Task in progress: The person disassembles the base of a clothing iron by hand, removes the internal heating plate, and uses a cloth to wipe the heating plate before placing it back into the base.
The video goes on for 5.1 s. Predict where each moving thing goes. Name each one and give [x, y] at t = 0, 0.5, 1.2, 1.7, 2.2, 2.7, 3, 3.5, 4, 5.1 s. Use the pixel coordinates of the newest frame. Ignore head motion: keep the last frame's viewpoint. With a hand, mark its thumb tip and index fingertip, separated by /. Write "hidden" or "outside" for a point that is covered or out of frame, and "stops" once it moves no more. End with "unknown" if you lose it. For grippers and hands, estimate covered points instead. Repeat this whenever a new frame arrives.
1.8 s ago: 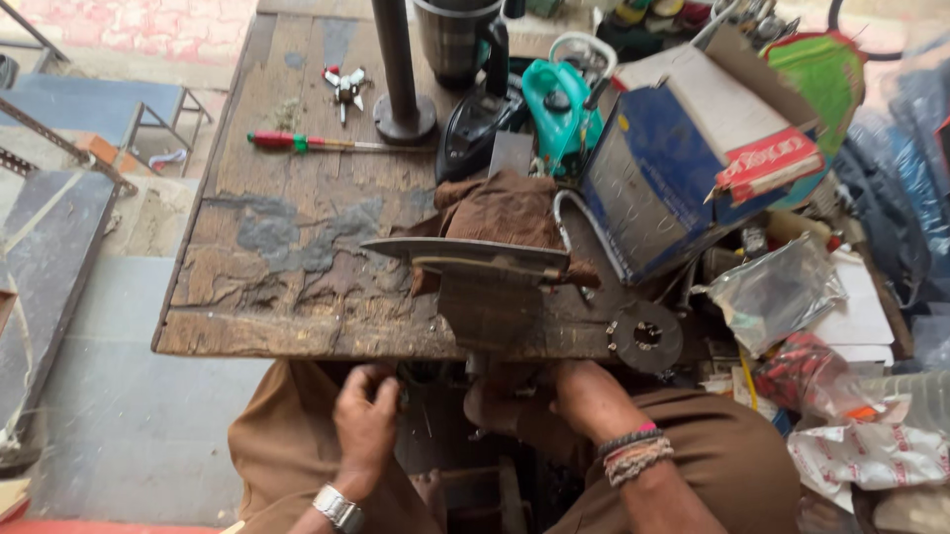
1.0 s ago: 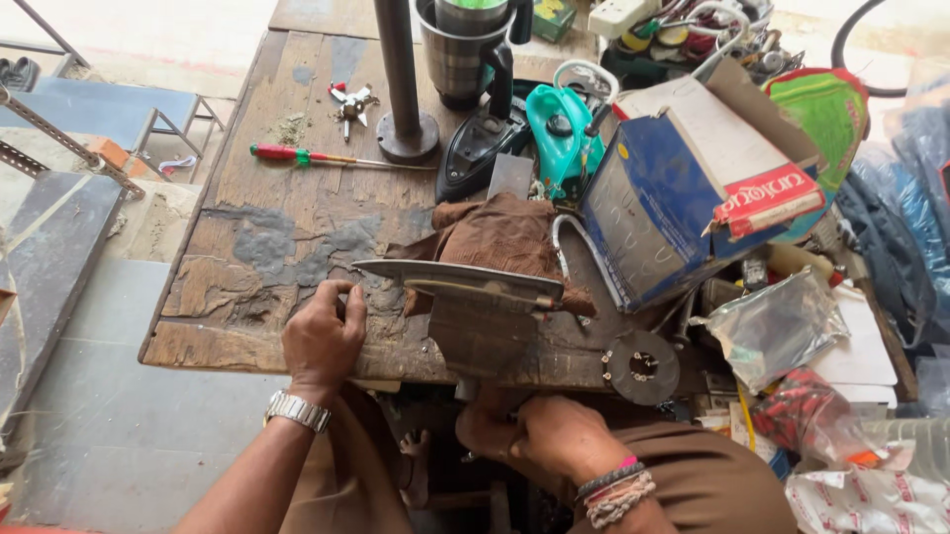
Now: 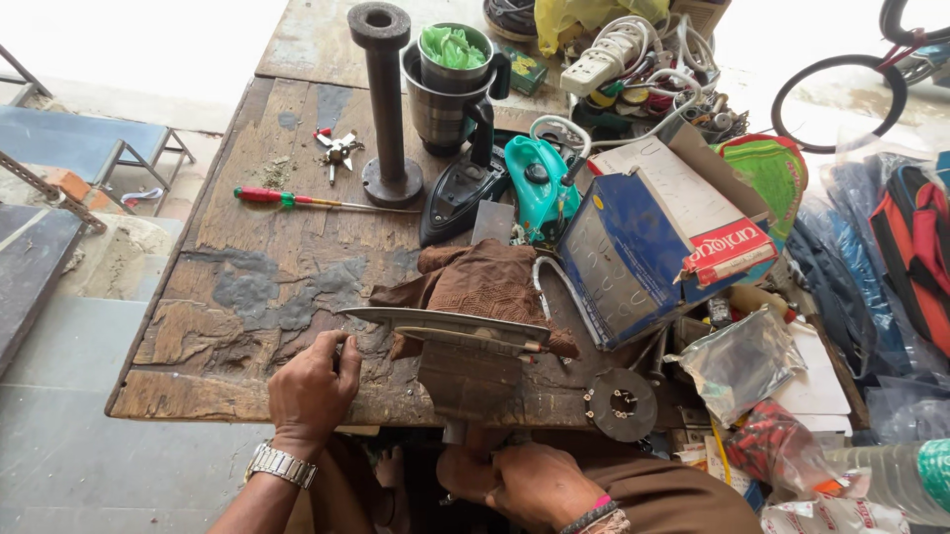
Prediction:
right hand: [480, 489]/[497, 484] [488, 502]/[507, 487] [487, 506]/[497, 483] [487, 507]/[493, 481] [484, 507]/[487, 477] [483, 506]/[490, 475] [484, 507]/[493, 479] [481, 507]/[489, 480] [480, 511]/[488, 486] [473, 506]/[482, 481]

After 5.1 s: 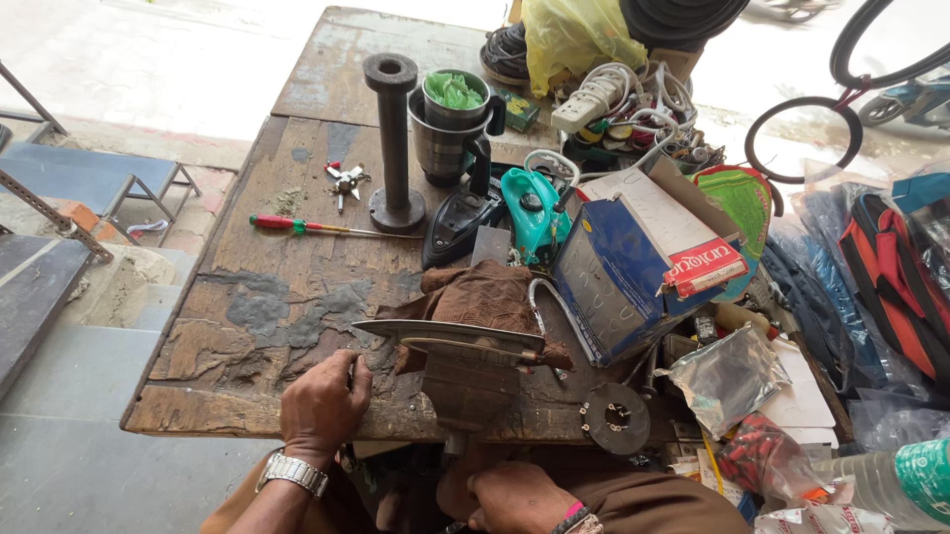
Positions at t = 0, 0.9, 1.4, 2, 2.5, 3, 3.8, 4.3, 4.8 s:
steel vise handle rod: hidden hidden hidden hidden [530, 476] [537, 466] [471, 475] [438, 457] [401, 436]
left hand: [363, 359]/[355, 358] [359, 365]/[349, 362] [360, 366]/[350, 365] [341, 321]/[334, 336] [317, 315]/[380, 317] [347, 297]/[374, 317] [402, 447]/[385, 417] [392, 421]/[389, 402] [335, 402]/[320, 388]
right hand: [474, 520]/[481, 495] [420, 466]/[429, 450] [417, 470]/[422, 456] [398, 518]/[399, 503] [580, 457]/[572, 449] [595, 454]/[582, 448] [470, 446]/[476, 437] [516, 369]/[531, 302] [481, 369]/[486, 344]

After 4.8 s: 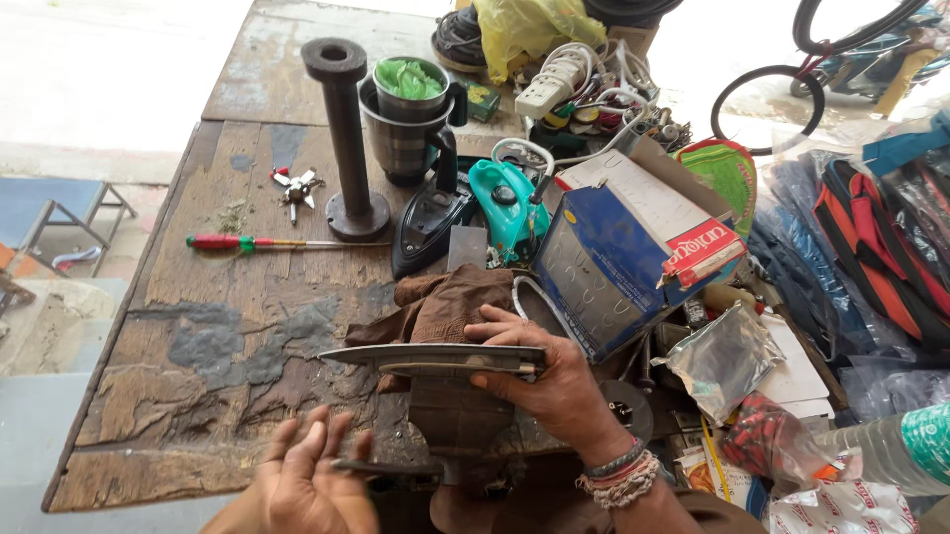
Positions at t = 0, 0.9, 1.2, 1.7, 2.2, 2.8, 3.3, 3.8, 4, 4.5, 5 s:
metal iron soleplate with heating element: [439, 359] [430, 357] [423, 375] [430, 376] [430, 376] [435, 368] [434, 370] [441, 365] [446, 347] [446, 352] [459, 346]
steel vise handle rod: [389, 467] [385, 473] [403, 476] [432, 480] [463, 484] [431, 451] [338, 496] [348, 494] [365, 483] [419, 473] [432, 468]
left hand: [309, 439]/[290, 424] [272, 420]/[323, 439] [565, 492]/[527, 495] [549, 520]/[553, 490] [433, 422]/[424, 401] [417, 432]/[405, 354] [422, 421]/[405, 359] [427, 387]/[396, 360] [442, 365]/[397, 355] [442, 369]/[402, 355] [456, 362]/[408, 350]
right hand: [475, 386]/[478, 356] [467, 383]/[472, 350] [456, 387]/[464, 357] [522, 409]/[534, 338] [460, 486]/[448, 465] [395, 497]/[403, 500] [334, 511]/[348, 498] [346, 510]/[341, 483] [367, 495]/[366, 474] [360, 527]/[369, 454] [493, 436]/[500, 429]

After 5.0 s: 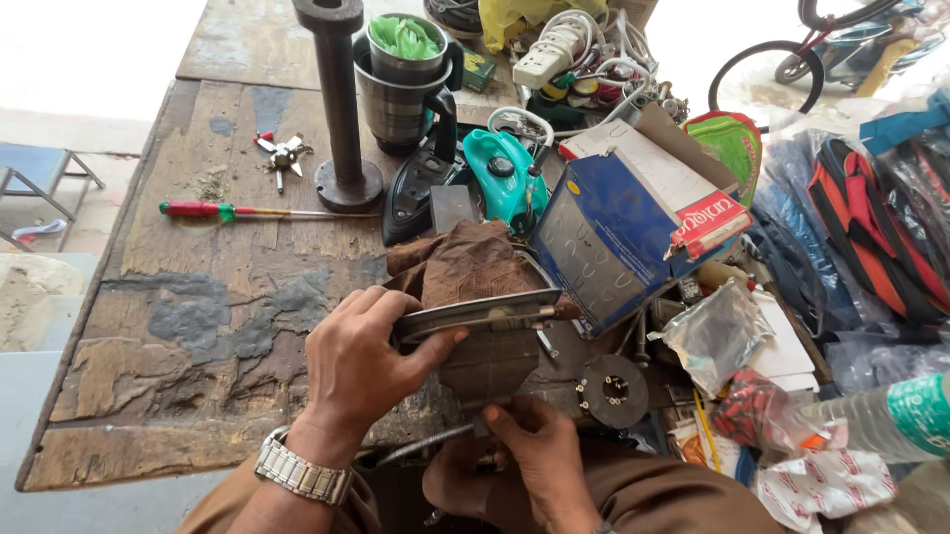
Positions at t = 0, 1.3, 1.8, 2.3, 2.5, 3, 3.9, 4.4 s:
metal iron soleplate with heating element: [466, 314] [473, 320] [429, 265] [450, 289] [479, 299] [502, 285] [490, 296] [475, 298]
steel vise handle rod: [430, 442] [449, 424] [448, 433] [584, 336] [640, 302] [617, 336] [607, 321] [598, 332]
left hand: [462, 331]/[413, 320] [476, 338]/[421, 312] [413, 269]/[377, 268] [437, 287]/[396, 266] [474, 295]/[428, 258] [486, 300]/[434, 208] [484, 333]/[485, 301] [479, 337]/[484, 315]
right hand: [492, 410]/[498, 404] [409, 448]/[423, 400] [439, 441]/[437, 411] [578, 352]/[598, 307] [587, 299]/[608, 239] [574, 337]/[578, 312] [566, 325]/[568, 300] [575, 322]/[562, 302]

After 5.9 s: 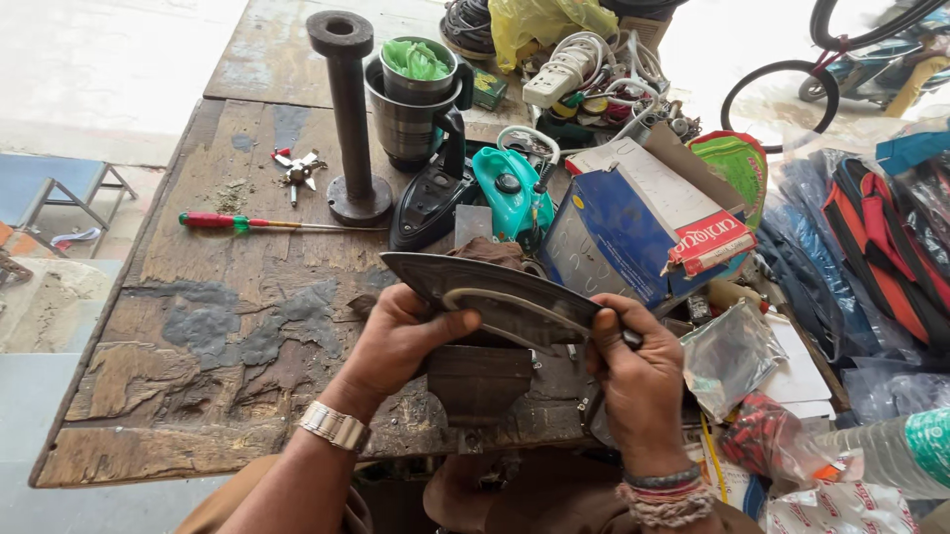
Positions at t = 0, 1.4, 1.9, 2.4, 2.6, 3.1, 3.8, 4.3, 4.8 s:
metal iron soleplate with heating element: [497, 301] [485, 306] [485, 308] [486, 310] [485, 311] [484, 307] [480, 310] [485, 320] [485, 310]
steel vise handle rod: [609, 378] [561, 463] [522, 447] [508, 444] [509, 439] [484, 446] [535, 442] [534, 452] [411, 448]
left hand: [470, 319]/[476, 303] [483, 344]/[483, 302] stops
right hand: [599, 311]/[587, 303] [587, 460]/[591, 443] [548, 450]/[555, 436] [504, 451]/[512, 433] [526, 428]/[530, 418] [485, 432]/[502, 424] [572, 444]/[595, 435] [573, 471]/[584, 459] [478, 463]/[478, 451]

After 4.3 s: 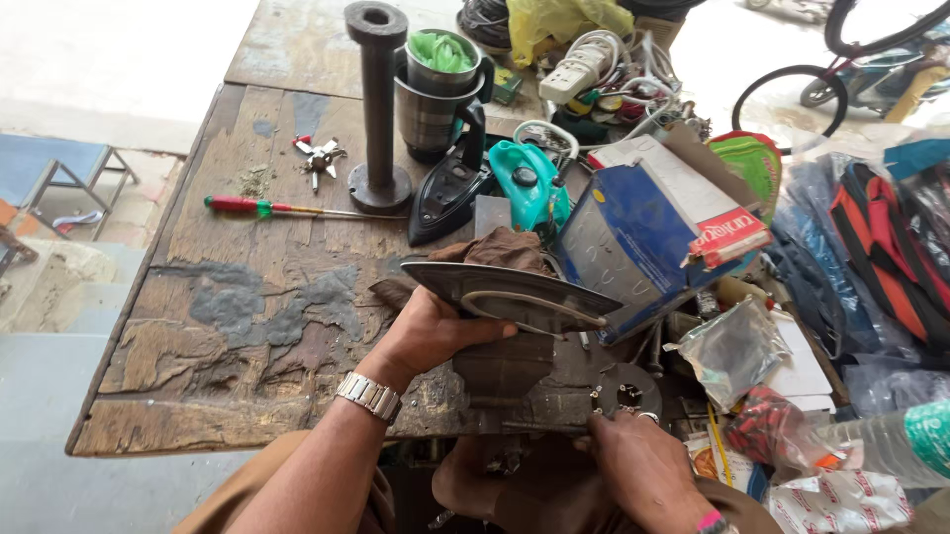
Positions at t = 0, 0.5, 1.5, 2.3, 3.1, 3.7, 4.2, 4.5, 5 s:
steel vise handle rod: [549, 427] [439, 416] [394, 423] [522, 412] [536, 422] [544, 428] [533, 417] [528, 417] [525, 419]
left hand: [510, 325]/[509, 282] [510, 323]/[513, 286] [507, 330]/[508, 303] [504, 326]/[502, 268] [505, 326]/[497, 258] [516, 333]/[515, 295] [513, 327]/[512, 293] [517, 328]/[516, 296] [522, 327]/[521, 289]
right hand: [587, 446]/[597, 436] [502, 431]/[502, 420] [383, 423]/[395, 424] [514, 418]/[507, 403] [506, 434]/[536, 423] [552, 428]/[575, 426] [520, 456]/[549, 422] [520, 450]/[544, 426] [513, 435]/[531, 405]

